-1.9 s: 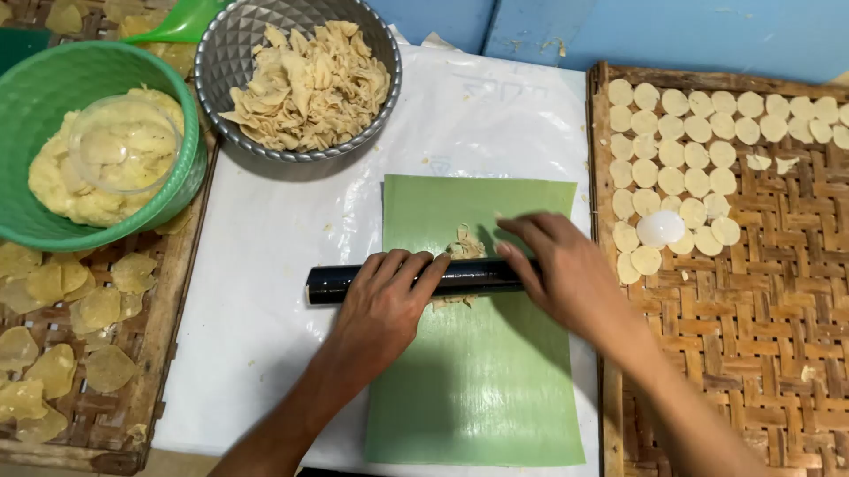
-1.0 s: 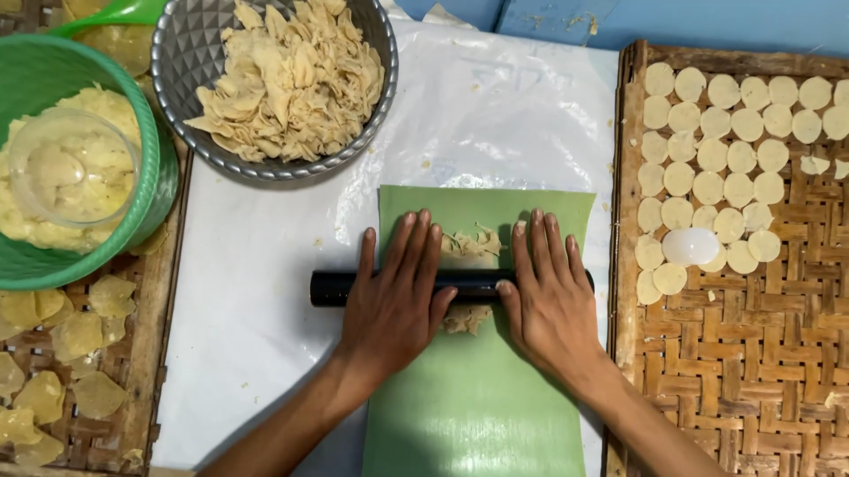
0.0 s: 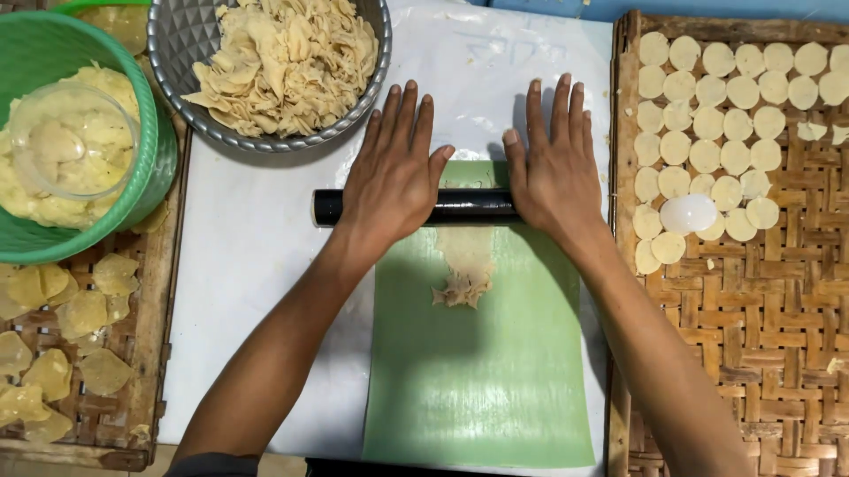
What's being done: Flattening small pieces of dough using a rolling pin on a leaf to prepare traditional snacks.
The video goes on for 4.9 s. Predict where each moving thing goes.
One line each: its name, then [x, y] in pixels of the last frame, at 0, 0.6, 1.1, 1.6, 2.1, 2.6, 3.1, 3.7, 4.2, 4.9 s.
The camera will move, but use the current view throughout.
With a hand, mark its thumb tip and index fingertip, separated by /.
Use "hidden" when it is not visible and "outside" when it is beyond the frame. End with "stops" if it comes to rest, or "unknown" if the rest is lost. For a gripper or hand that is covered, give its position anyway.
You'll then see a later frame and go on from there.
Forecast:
black rolling pin: [454, 207] [455, 193] [459, 164] [408, 174] [392, 200] [386, 195] [426, 204] [461, 211] [464, 242] [469, 180]
left hand: [450, 148]/[428, 98] [462, 132]/[441, 91] [445, 194]/[436, 146] [397, 230]/[356, 186] [383, 248]/[348, 213] [372, 253]/[333, 218] [410, 243]/[389, 195] [450, 222]/[438, 169] [453, 285]/[433, 224] [463, 164]/[445, 126]
right hand: [509, 134]/[537, 82] [523, 112]/[555, 75] [572, 89]/[552, 83] [514, 194]/[512, 169] [489, 248]/[465, 242] [454, 208]/[447, 194] [495, 285]/[476, 273] [504, 200]/[520, 153] [504, 262]/[527, 204] [531, 96]/[558, 49]

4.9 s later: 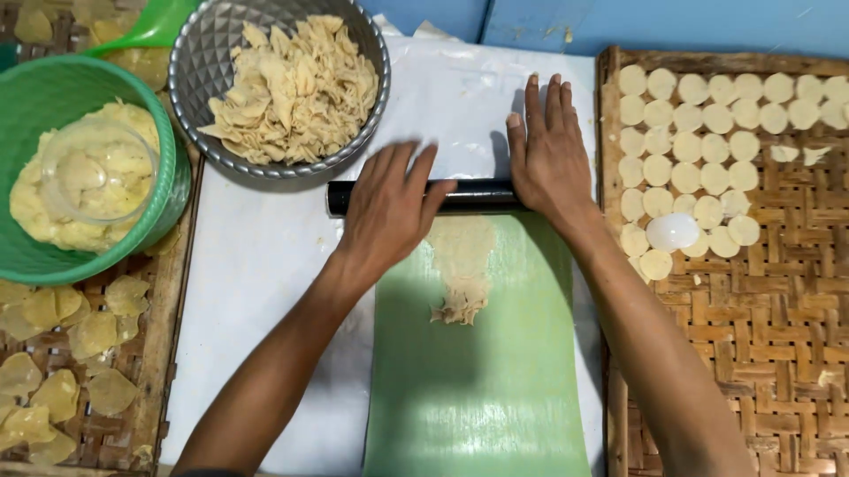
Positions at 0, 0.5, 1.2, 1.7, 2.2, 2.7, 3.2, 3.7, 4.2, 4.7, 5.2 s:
black rolling pin: [459, 196] [471, 234] [465, 238] [465, 201] [460, 226] [466, 186] [471, 166] [459, 132] [434, 103] [442, 109] [439, 89]
flattened piece of pale dough: [462, 260] [463, 253] [464, 235] [467, 248] [463, 247] [466, 248] [473, 240] [469, 235] [469, 247] stops
left hand: [452, 181]/[434, 148] [445, 262]/[437, 217] [445, 234]/[419, 184] [445, 143]/[418, 90] [440, 262]/[425, 210] [457, 165]/[421, 122] [461, 131]/[426, 90] [441, 163]/[414, 122] [403, 170]/[381, 153] [403, 177]/[380, 154] [404, 174]/[373, 152]
right hand: [512, 119]/[534, 77] [515, 226]/[521, 177] [496, 218]/[508, 171] [501, 127]/[524, 81] [500, 218]/[518, 172] [494, 153]/[507, 111] [503, 115]/[516, 76] [564, 89]/[550, 56] [459, 166]/[465, 176] [484, 129]/[466, 124] [462, 170]/[468, 160]

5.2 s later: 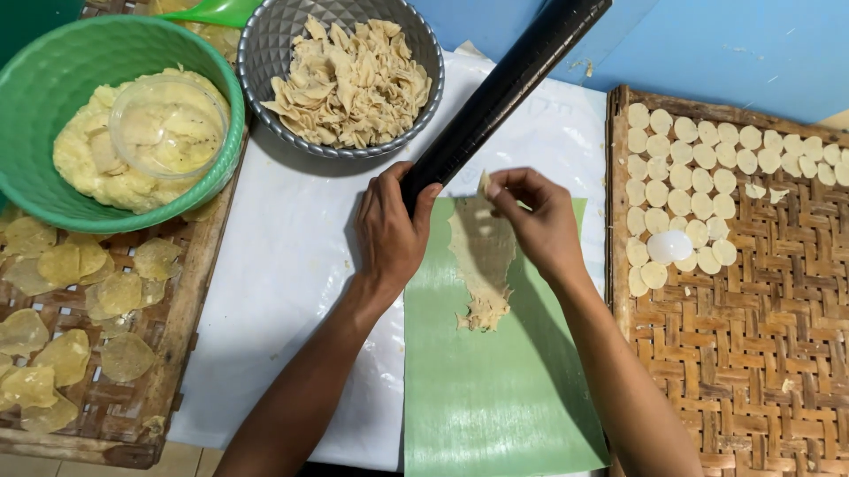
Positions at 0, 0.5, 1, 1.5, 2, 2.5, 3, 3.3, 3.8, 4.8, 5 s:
black rolling pin: [480, 117] [476, 114] [489, 232] [453, 205] [444, 181] [448, 148] [454, 124] [443, 131] [471, 160] [453, 180] [451, 176]
left hand: [439, 186]/[409, 164] [437, 186]/[407, 164] [462, 263]/[440, 230] [420, 210]/[383, 180] [417, 220]/[384, 193] [413, 213]/[381, 190] [416, 203]/[379, 179] [413, 202]/[377, 179] [427, 224]/[395, 194] [418, 209]/[393, 174] [413, 208]/[389, 180]
right hand: [486, 190]/[490, 182] [472, 215]/[470, 211] [519, 225]/[515, 198] [447, 165]/[438, 135] [492, 97]/[500, 65] [473, 167]/[458, 158] [460, 222]/[465, 214] [452, 219]/[451, 217] [520, 206]/[519, 204] [439, 138]/[444, 98] [504, 108]/[507, 65]

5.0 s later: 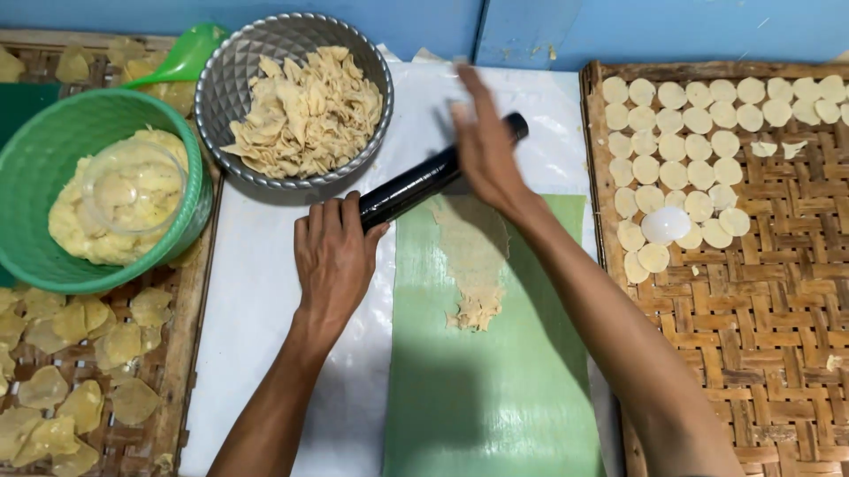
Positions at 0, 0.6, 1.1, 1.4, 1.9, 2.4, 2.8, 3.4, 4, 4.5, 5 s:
black rolling pin: [417, 184] [449, 232] [464, 228] [467, 212] [472, 218] [478, 196] [470, 223] [472, 251] [478, 279] [480, 257] [438, 251]
green banana leaf: [490, 337] [486, 282] [472, 262] [472, 262] [472, 262] [472, 262] [472, 262] [472, 262] [472, 262] [480, 267] [476, 296]
flattened piece of pale dough: [474, 258] [471, 206] [463, 178] [461, 177] [463, 185] [465, 189] [458, 203] [462, 198] [469, 218] [474, 218] [464, 264]
left hand: [385, 221]/[355, 197] [402, 268]/[382, 226] [422, 250]/[410, 216] [432, 208]/[406, 174] [437, 218]/[410, 172] [451, 173]/[433, 135] [455, 194]/[441, 150] [449, 251]/[429, 202] [424, 292]/[438, 262] [421, 283]/[415, 257] [376, 304]/[361, 276]
right hand: [459, 108]/[455, 64] [537, 152]/[539, 148] [493, 212]/[495, 175] [494, 178]/[498, 145] [497, 190]/[508, 150] [505, 151]/[531, 103] [515, 157]/[538, 121] [507, 236]/[530, 188] [513, 298]/[521, 253] [468, 434]/[465, 360] [471, 388]/[470, 359]

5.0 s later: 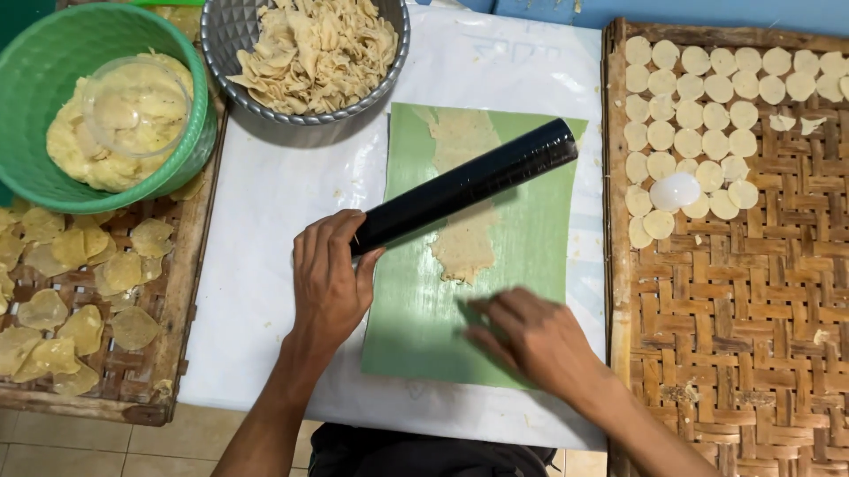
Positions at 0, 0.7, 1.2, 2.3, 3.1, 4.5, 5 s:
black rolling pin: [440, 196] [413, 174] [458, 211] [423, 163] [443, 194] [484, 270] [451, 180]
flattened piece of pale dough: [466, 209] [461, 183] [455, 166] [439, 176] [449, 186] [447, 176] [444, 167]
left hand: [376, 246]/[361, 218] [356, 243]/[330, 216] [421, 245]/[412, 211] [363, 153]/[355, 156] [387, 173]/[363, 154] [443, 306]/[442, 278] [390, 149]/[361, 136]
right hand: [467, 333]/[467, 306] [446, 219]/[452, 209] [530, 195]/[538, 165] [415, 50]/[432, 12] [431, 122]/[453, 81] [521, 281]/[524, 242] [444, 127]/[462, 71]

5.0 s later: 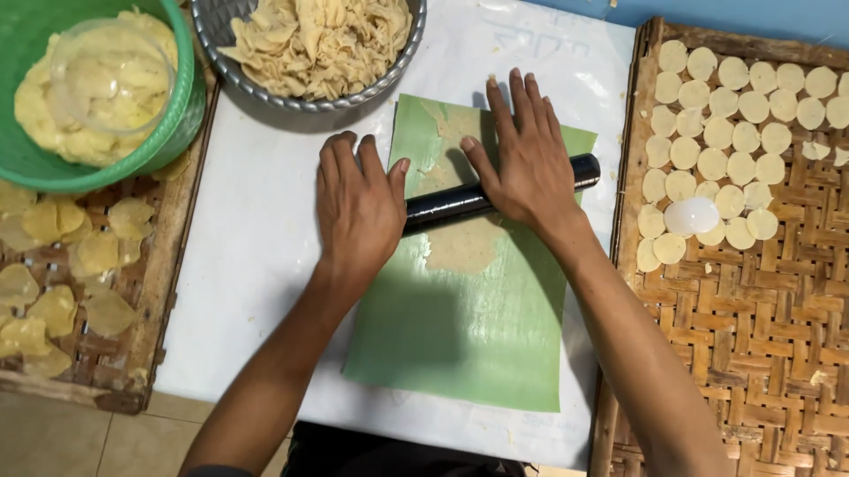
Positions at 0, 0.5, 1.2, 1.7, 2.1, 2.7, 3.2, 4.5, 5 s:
black rolling pin: [466, 200] [490, 275] [488, 280] [496, 206] [499, 220] [498, 225] [494, 178] [459, 127] [460, 135]
green banana leaf: [474, 254] [474, 254] [490, 307] [495, 302] stops
flattened piece of pale dough: [460, 186] [463, 194] [475, 239] [470, 229] [468, 231] [475, 234] [485, 252] [478, 241] [478, 241]
left hand: [402, 159]/[371, 141] [456, 327]/[429, 277] [431, 297]/[432, 275] [452, 181]/[431, 130] [463, 218]/[437, 161] [464, 252]/[447, 195] [478, 204]/[437, 133] [428, 162]/[405, 126] [428, 165]/[409, 133]
right hand: [466, 140]/[493, 77] [510, 304]/[537, 240] outside/[517, 397] [494, 206]/[504, 152] [494, 241]/[511, 186] [496, 233]/[510, 180] [482, 123]/[499, 73] [567, 179]/[578, 161] [632, 55]/outside

